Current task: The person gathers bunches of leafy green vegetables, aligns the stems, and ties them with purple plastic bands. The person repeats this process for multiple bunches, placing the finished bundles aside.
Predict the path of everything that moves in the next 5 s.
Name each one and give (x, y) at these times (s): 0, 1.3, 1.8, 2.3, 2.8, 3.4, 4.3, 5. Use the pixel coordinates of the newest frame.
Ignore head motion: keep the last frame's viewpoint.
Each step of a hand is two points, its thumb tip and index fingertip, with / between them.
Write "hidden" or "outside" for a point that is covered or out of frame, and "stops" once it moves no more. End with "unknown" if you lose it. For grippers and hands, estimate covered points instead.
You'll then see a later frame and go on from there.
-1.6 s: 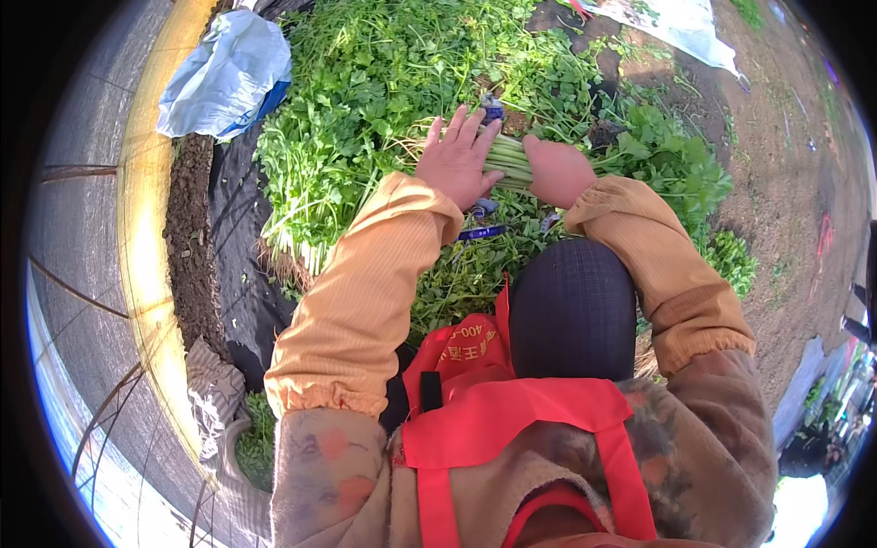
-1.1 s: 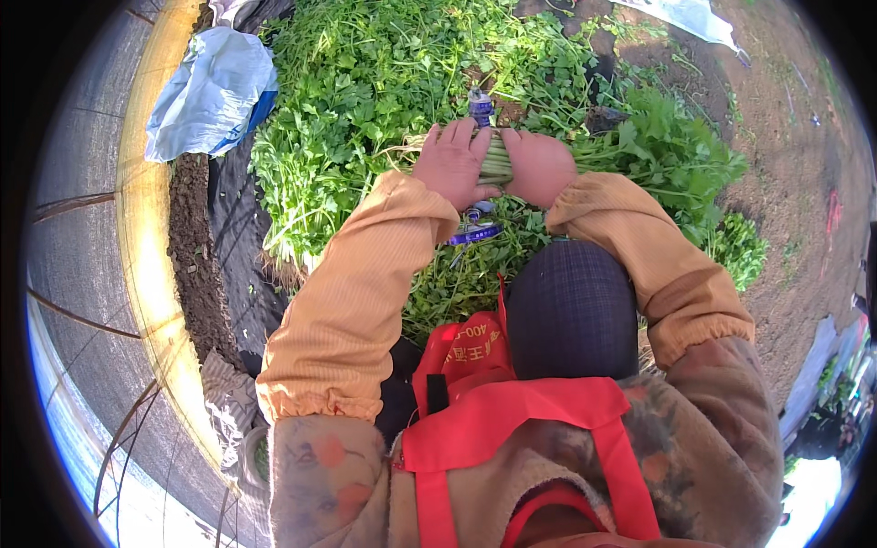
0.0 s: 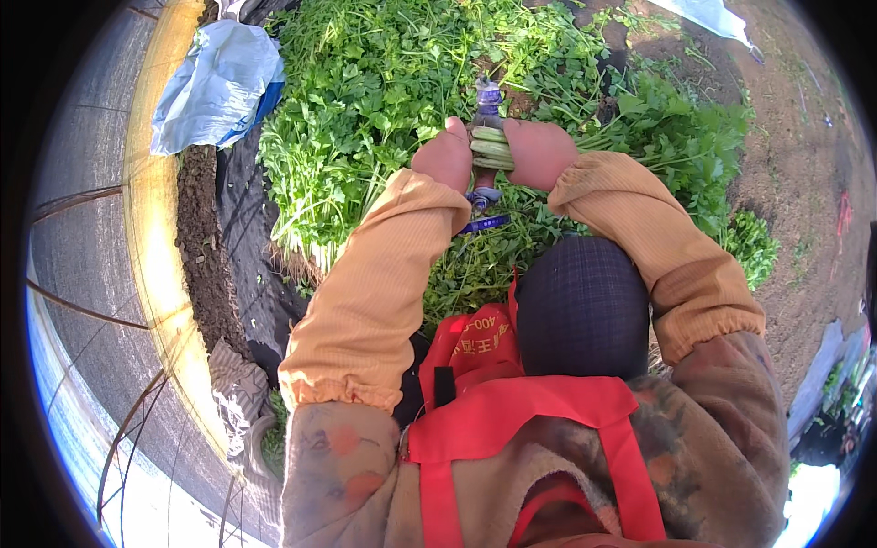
celery bunch with roots: (575, 148) (574, 155) (574, 153) (571, 155) (572, 156) (573, 157) (553, 162) (523, 354)
left hand: (457, 148)/(450, 137) (476, 173)/(460, 162) (465, 168)/(455, 157) (463, 153)/(458, 140) (473, 149)/(472, 139) (493, 174)/(489, 140) (462, 254)/(440, 232) (426, 266)/(409, 232)
right hand: (514, 172)/(509, 137) (515, 178)/(513, 142) (515, 182)/(514, 145) (513, 182)/(510, 141) (512, 184)/(510, 142) (515, 166)/(508, 131) (517, 171)/(504, 146) (460, 335)/(465, 244)

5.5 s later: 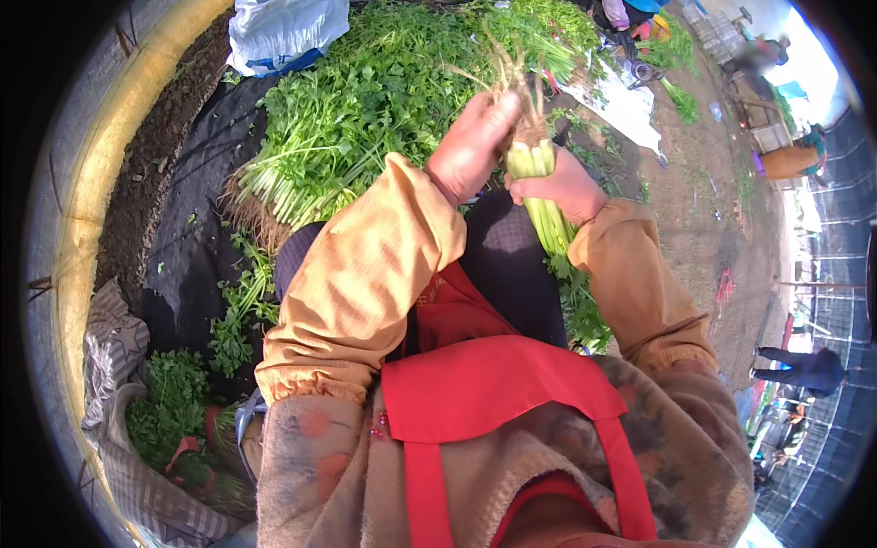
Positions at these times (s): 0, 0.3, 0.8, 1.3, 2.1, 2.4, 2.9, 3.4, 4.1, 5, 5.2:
celery bunch with roots: (547, 219) (564, 214) (563, 212) (563, 212) (534, 229) (532, 229) (591, 233) (594, 227) (592, 220) (580, 253) (580, 252)
purple tape roll: (463, 196) (463, 196) (463, 196) (463, 196) (463, 196) (463, 196) (463, 196) (465, 198) (469, 217) (528, 207) (528, 205)
left hand: (508, 91)/(526, 98) (541, 150)/(533, 145) (533, 146)/(530, 142) (527, 144)/(517, 144) (534, 146)/(525, 126) (522, 148)/(523, 141) (461, 91)/(468, 104) (451, 173)/(449, 165) (461, 208)/(482, 197) (558, 249)/(557, 216) (561, 236)/(547, 219)
right hand: (514, 187)/(508, 169) (551, 176)/(536, 157) (546, 181)/(530, 156) (545, 179)/(530, 163) (497, 203)/(505, 178) (497, 215)/(504, 184) (568, 199)/(566, 186) (574, 224)/(592, 212) (571, 220)/(587, 199) (553, 215)/(561, 188) (556, 214)/(563, 190)

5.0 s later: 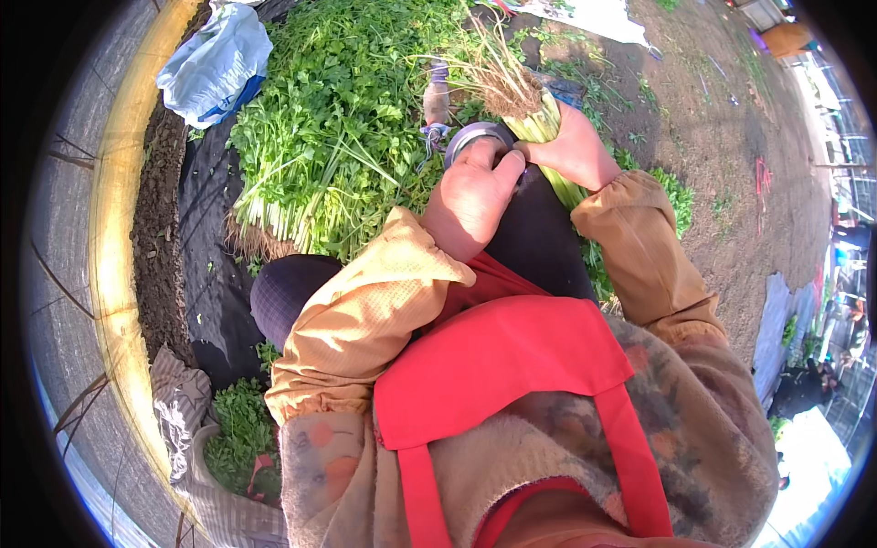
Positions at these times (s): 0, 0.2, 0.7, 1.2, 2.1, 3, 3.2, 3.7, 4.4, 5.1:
celery bunch with roots: (559, 178) (560, 178) (557, 181) (554, 185) (557, 178) (589, 176) (540, 152) (541, 182) (570, 182) (564, 175)
purple tape roll: (477, 148) (478, 146) (476, 148) (475, 153) (467, 135) (524, 95) (513, 216) (434, 220) (503, 118) (479, 210)
left hand: (525, 183)/(513, 147) (523, 167)/(508, 152) (503, 189)/(512, 170) (500, 195)/(501, 170) (493, 158)/(484, 141) (523, 101)/(533, 92) (517, 233)/(532, 223) (434, 225)/(441, 213) (475, 86)/(500, 74) (481, 212)/(489, 226)

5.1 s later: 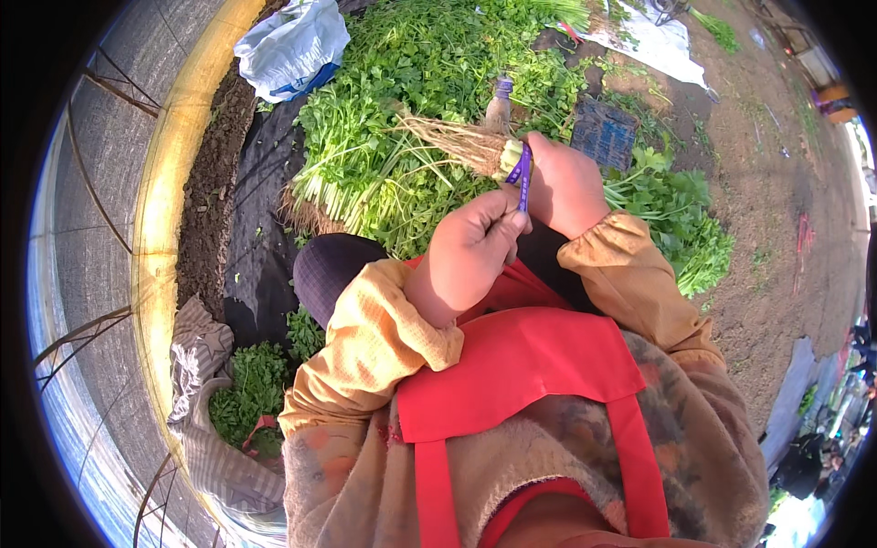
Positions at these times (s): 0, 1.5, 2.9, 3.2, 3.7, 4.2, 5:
celery bunch with roots: (603, 195) (572, 198) (572, 176) (616, 198) (608, 188) stops
purple tape roll: (518, 208) hidden (521, 215) (550, 223) (538, 212) (561, 220) (547, 172)
left hand: (521, 213)/(526, 227) (522, 178)/(529, 175) (521, 220)/(532, 200) (551, 241)/(553, 199) (541, 223)/(546, 193) (556, 236)/(567, 200) (505, 179)/(513, 164)
right hand: (509, 181)/(532, 155) (519, 102)/(526, 133) (550, 187)/(559, 138) (538, 185)/(558, 131) (529, 177)/(555, 148) (520, 169)/(550, 151) (528, 201)/(543, 173)

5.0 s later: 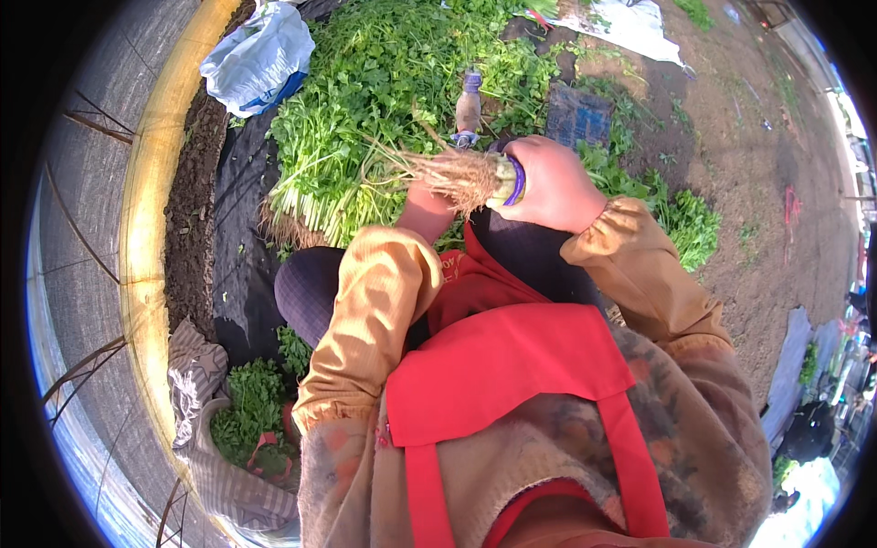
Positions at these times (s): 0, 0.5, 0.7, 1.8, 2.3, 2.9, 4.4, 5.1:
celery bunch with roots: (582, 186) (577, 191) (575, 193) (553, 190) (571, 177) (554, 145) (524, 135) (574, 138)
purple tape roll: (518, 173) (504, 140) (473, 259) (468, 210) (485, 157) (462, 161) hidden (467, 140)
left hand: (479, 178)/(486, 163) (489, 124)/(508, 96) (472, 197)/(492, 199) (475, 213)/(477, 217) (506, 150)/(508, 152) (472, 125)/(489, 136) (488, 158)/(488, 161) (447, 150)/(440, 129)
right hand: (502, 200)/(517, 171) (487, 209)/(496, 184) (490, 189)/(505, 176) (498, 173)/(501, 141) (556, 145)/(509, 106) (520, 96)/(498, 75) (501, 135)/(510, 105) (536, 122)/(554, 90)

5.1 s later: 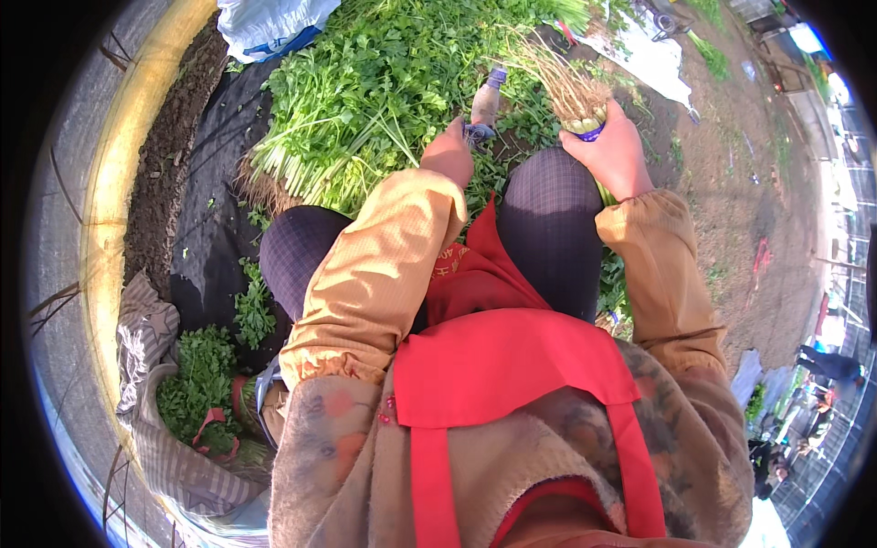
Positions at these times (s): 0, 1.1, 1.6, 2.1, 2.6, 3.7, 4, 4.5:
celery bunch with roots: (598, 158) (445, 102) (419, 113) (439, 121) (437, 130) (432, 134) (399, 129) (390, 141)
purple tape roll: (478, 133) hidden (444, 166) stops
small celery sprig: hidden hidden hidden hidden hidden (472, 124) (507, 126) hidden
left hand: (459, 139)/(455, 116) (395, 85)/(483, 83) (356, 95)/(445, 86) (422, 98)/(456, 110) (420, 107)/(424, 99) (415, 107)/(424, 102) (366, 110)/(391, 119) (383, 129)/(373, 136)
right hand: (565, 134)/(589, 107) (463, 240)/(409, 218) (441, 188)/(424, 205) (434, 208)/(431, 208) (454, 163)/(452, 131) (485, 141)/(481, 136) (546, 151)/(539, 149) (425, 204)/(427, 190)

